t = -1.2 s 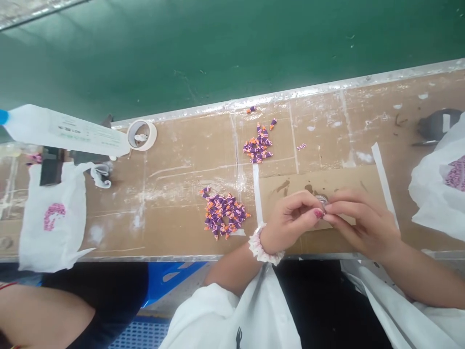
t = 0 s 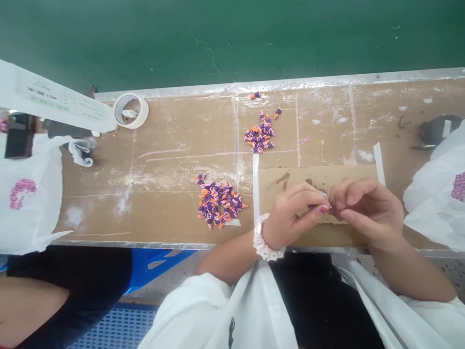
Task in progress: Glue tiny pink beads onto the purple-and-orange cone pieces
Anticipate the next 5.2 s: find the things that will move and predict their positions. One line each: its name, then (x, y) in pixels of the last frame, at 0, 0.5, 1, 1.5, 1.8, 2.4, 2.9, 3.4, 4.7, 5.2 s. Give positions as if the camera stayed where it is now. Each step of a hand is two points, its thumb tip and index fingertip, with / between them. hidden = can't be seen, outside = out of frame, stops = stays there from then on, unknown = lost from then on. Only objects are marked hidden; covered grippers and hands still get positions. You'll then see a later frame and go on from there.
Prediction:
purple-and-orange cone piece: hidden hidden hidden (313, 187) (311, 184) (309, 186) (307, 187) (319, 203) (321, 211) (321, 209)
left hand: (328, 211)/(329, 211) (330, 216)/(331, 214) (328, 215)/(333, 213) (317, 192)/(324, 181) (318, 190)/(313, 169) (318, 187)/(313, 183) (317, 184)/(306, 188) (329, 200)/(320, 201) (332, 207)/(322, 208) (333, 207)/(324, 208)
right hand: (341, 211)/(352, 211) (334, 212)/(345, 215) (336, 210)/(343, 217) (338, 195)/(343, 189) (335, 200)/(337, 193) (333, 204)/(329, 197) (336, 201)/(340, 192) (333, 210)/(340, 205) (333, 216)/(341, 212) (333, 216)/(340, 214)

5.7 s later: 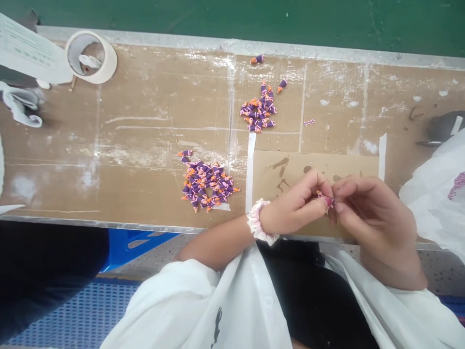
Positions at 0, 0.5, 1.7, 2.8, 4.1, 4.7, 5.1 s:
purple-and-orange cone piece: (327, 201) (328, 201) (226, 99) stops
tiny pink bead: hidden hidden hidden (346, 165) (369, 199) (361, 188) (356, 182)
left hand: (338, 200)/(325, 201) (335, 202)/(325, 202) (299, 126)/(295, 129) (354, 164)/(332, 174) (380, 201)/(350, 194) (360, 192)/(366, 191) (361, 184)/(348, 186)
right hand: (336, 206)/(341, 201) (335, 203)/(339, 201) (355, 171)/(358, 173) (355, 182)/(365, 174) (363, 199)/(369, 199) (363, 189)/(357, 197) (354, 183)/(355, 186)

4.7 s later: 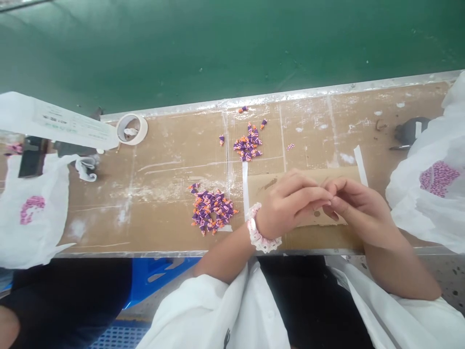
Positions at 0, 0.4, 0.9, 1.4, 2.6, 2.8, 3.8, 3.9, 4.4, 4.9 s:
left hand: (326, 201)/(329, 200) (328, 194)/(322, 197) (332, 195)/(322, 201) (330, 200)/(329, 202) (283, 170)/(285, 176) (284, 173)/(287, 180) (217, 199)/(216, 203) (219, 198)/(217, 201) (222, 192)/(217, 199) (220, 193)/(218, 204)
right hand: (327, 198)/(328, 205) (328, 193)/(325, 196) (328, 198)/(326, 200) (333, 203)/(347, 206) (316, 203)/(310, 199) (314, 203)/(308, 198) (322, 210)/(320, 208) (324, 206)/(322, 207) (322, 205)/(318, 202) (321, 204)/(324, 206)

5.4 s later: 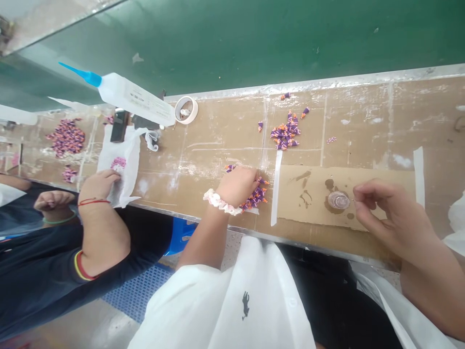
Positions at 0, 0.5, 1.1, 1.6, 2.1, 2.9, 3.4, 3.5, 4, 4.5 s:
purple-and-orange cone piece: hidden (333, 185) (354, 201) (354, 201) (352, 200) hidden hidden hidden hidden hidden
tiny pink bead: hidden hidden hidden hidden hidden hidden (334, 139) (333, 140) (342, 190) (343, 194)
left hand: (253, 181)/(252, 187) (342, 183)/(329, 185) (362, 196)/(349, 197) (365, 199)/(351, 199) (359, 198)/(348, 201) (291, 145)/(284, 136) (301, 157)/(300, 153) (307, 160)/(307, 157) (343, 190)/(340, 192) (344, 193)/(345, 197)
right hand: (358, 204)/(358, 207) (356, 205)/(363, 197) (361, 210)/(377, 217) (363, 213)/(374, 222) (357, 212)/(363, 222) (348, 154)/(342, 153) (339, 140)/(339, 146) (340, 141)/(340, 146) (343, 190)/(343, 193) (346, 197)/(337, 191)

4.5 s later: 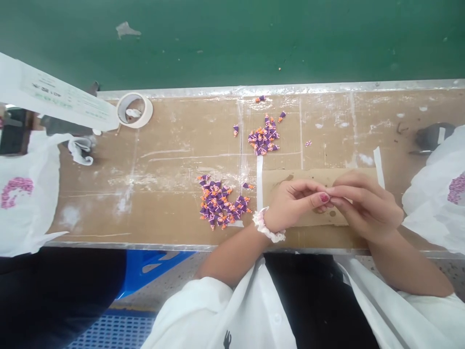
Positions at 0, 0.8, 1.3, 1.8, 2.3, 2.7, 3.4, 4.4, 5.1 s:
purple-and-orange cone piece: (247, 186) (247, 186) (247, 186) (247, 186) (247, 186) hidden hidden (330, 194) (333, 197)
tiny pink bead: (330, 197) (334, 197) (334, 195) (338, 192) hidden hidden hidden (339, 195) (341, 198)
left hand: (332, 197)/(331, 199) (336, 202)/(331, 203) (322, 198)/(336, 203) (327, 195)/(325, 194) (295, 167)/(300, 172) (261, 172)/(263, 177) (239, 189)/(245, 192) (337, 191)/(328, 191) (343, 197)/(329, 195)
right hand: (331, 198)/(326, 196) (335, 201)/(347, 196) (335, 199)/(337, 191) (344, 196)/(345, 186) (329, 204)/(319, 196) (338, 199)/(334, 196) (338, 197)/(340, 201) (341, 200)/(350, 201) (343, 204)/(349, 205)

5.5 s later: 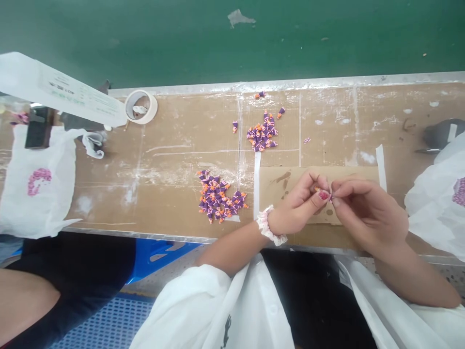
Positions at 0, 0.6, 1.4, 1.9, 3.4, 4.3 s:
tiny pink bead: hidden hidden (309, 140) (311, 140) (323, 186) (324, 187)
left hand: (333, 196)/(323, 195) (275, 143)/(262, 128) (290, 159)/(289, 155) (289, 158)/(290, 155) (321, 187)/(318, 193) (322, 190)/(318, 198)
right hand: (336, 201)/(337, 202) (318, 151)/(312, 147) (318, 138)/(316, 141) (315, 143)/(312, 148) (323, 189)/(327, 193) (325, 193)/(330, 194)

